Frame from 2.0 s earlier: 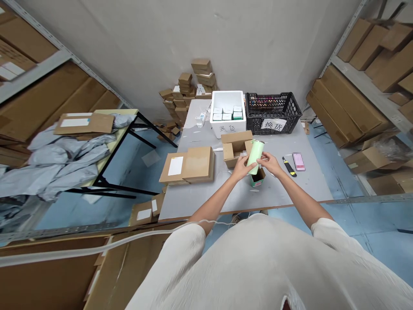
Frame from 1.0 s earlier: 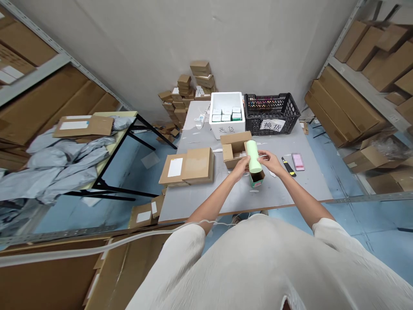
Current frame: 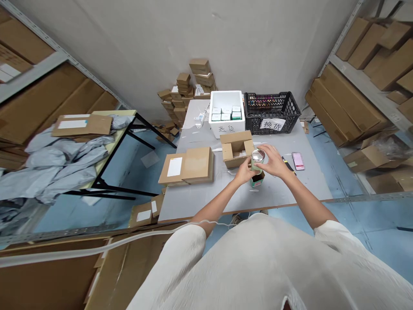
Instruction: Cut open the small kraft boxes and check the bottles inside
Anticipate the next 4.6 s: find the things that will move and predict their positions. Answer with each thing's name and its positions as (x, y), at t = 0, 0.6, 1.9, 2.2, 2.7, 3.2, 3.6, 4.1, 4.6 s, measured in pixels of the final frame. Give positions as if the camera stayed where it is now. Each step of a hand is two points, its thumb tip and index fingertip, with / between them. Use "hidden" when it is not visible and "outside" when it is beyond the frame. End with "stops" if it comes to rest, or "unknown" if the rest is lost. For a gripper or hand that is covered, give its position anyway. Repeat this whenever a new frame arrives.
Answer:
light green bottle: (257, 160) (258, 168) (258, 177) hidden hidden hidden hidden hidden hidden
left hand: (261, 171)/(257, 158) (253, 179)/(252, 171) (250, 177)/(247, 171) (252, 178)/(249, 172) (248, 175)/(252, 172) (253, 181)/(253, 175) (252, 180)/(254, 176) (249, 185)/(255, 176) (252, 179)/(255, 173)
right hand: (254, 164)/(254, 148) (257, 171)/(256, 158) (265, 167)/(263, 166) (261, 173)/(262, 169) (264, 173)/(261, 170) (260, 180)/(260, 174) (261, 182)/(259, 177) (258, 184)/(259, 177) (265, 181)/(265, 175)

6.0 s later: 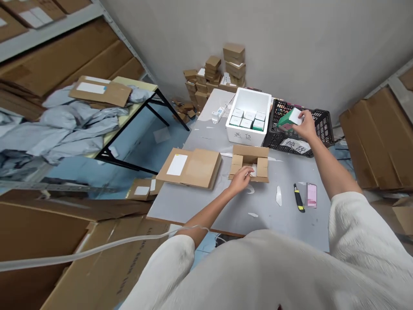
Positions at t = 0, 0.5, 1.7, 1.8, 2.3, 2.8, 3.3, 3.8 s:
small green and white product box: (292, 119) (277, 127) (281, 130) stops
open kraft box: (250, 164) (251, 162) (249, 167) (247, 168) (252, 177) (205, 182) (63, 216) hidden
left hand: (248, 175)/(255, 173) (249, 169)/(254, 167) (235, 173)/(230, 168) (235, 173)/(233, 172) (237, 192)/(236, 184) (186, 215)/(170, 197) (52, 256)/(18, 250) (72, 250)/(52, 237)
right hand: (291, 124)/(298, 117) (278, 129)/(280, 127) (261, 180)/(264, 173) (259, 183)/(260, 176) (265, 194)/(267, 182) (228, 203)/(233, 183) (105, 225)/(119, 197) (129, 217)/(135, 205)

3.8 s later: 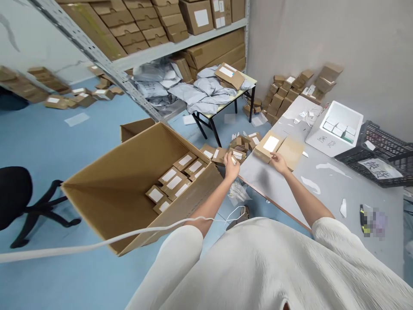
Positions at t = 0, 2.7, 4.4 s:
taped kraft box with labels: (289, 152) (323, 188) (317, 185)
left hand: (238, 163)/(231, 150) (331, 197)/(331, 188) (333, 181)/(326, 170)
right hand: (269, 158)/(268, 153) (350, 203)/(358, 193) (363, 198)/(363, 195)

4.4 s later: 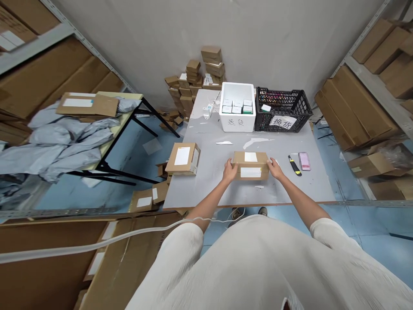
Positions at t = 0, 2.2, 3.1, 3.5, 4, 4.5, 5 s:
taped kraft box with labels: (250, 165) (251, 170) (255, 163) (255, 166) (246, 163) (232, 164) (233, 163)
left hand: (238, 164)/(231, 157) (235, 162)/(233, 162) (241, 163)/(237, 158) (241, 168)/(240, 160) (248, 167)/(249, 162) (225, 167)/(226, 161) (224, 167)/(225, 163)

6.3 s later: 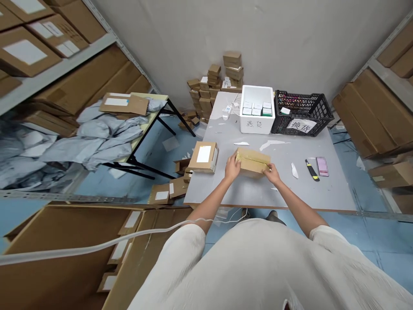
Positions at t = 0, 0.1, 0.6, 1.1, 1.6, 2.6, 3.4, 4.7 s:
taped kraft box with labels: (252, 162) (249, 163) (266, 165) (278, 162) (281, 161) (277, 163) (265, 165) (272, 166)
yellow and black utility knife: (312, 171) (312, 171) (312, 171) (312, 171) (311, 165) (292, 152) (269, 162) (285, 163)
left hand: (240, 160)/(239, 154) (235, 163)/(234, 158) (253, 167)/(252, 162) (276, 172)/(278, 164) (281, 170)/(282, 163) (271, 175)/(274, 165) (257, 180)/(261, 168) (264, 174)/(266, 165)
right hand: (263, 170)/(265, 165) (261, 170)/(263, 164) (278, 171)/(280, 164) (304, 169)/(303, 166) (314, 167)/(315, 165) (299, 155)/(298, 155) (266, 164)/(266, 164) (288, 163)/(287, 165)

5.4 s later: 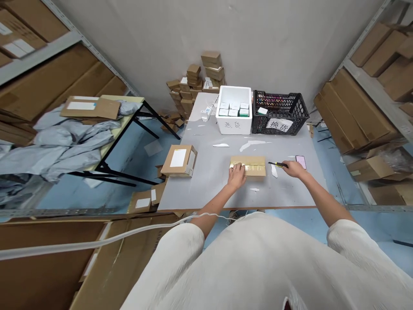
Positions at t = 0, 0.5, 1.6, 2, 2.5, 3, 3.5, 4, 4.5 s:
yellow and black utility knife: (280, 164) (279, 167) (283, 176) (279, 171) (273, 172) (273, 170) (275, 167) stops
left hand: (244, 176)/(246, 167) (255, 176)/(256, 168) (256, 177)/(257, 168) (255, 165)/(256, 160) stops
right hand: (284, 167)/(282, 167) (281, 168)/(280, 168) (278, 177)/(283, 179) (281, 170)/(279, 172) (275, 174)/(272, 169) (274, 172)/(271, 166) (276, 170)/(272, 165) stops

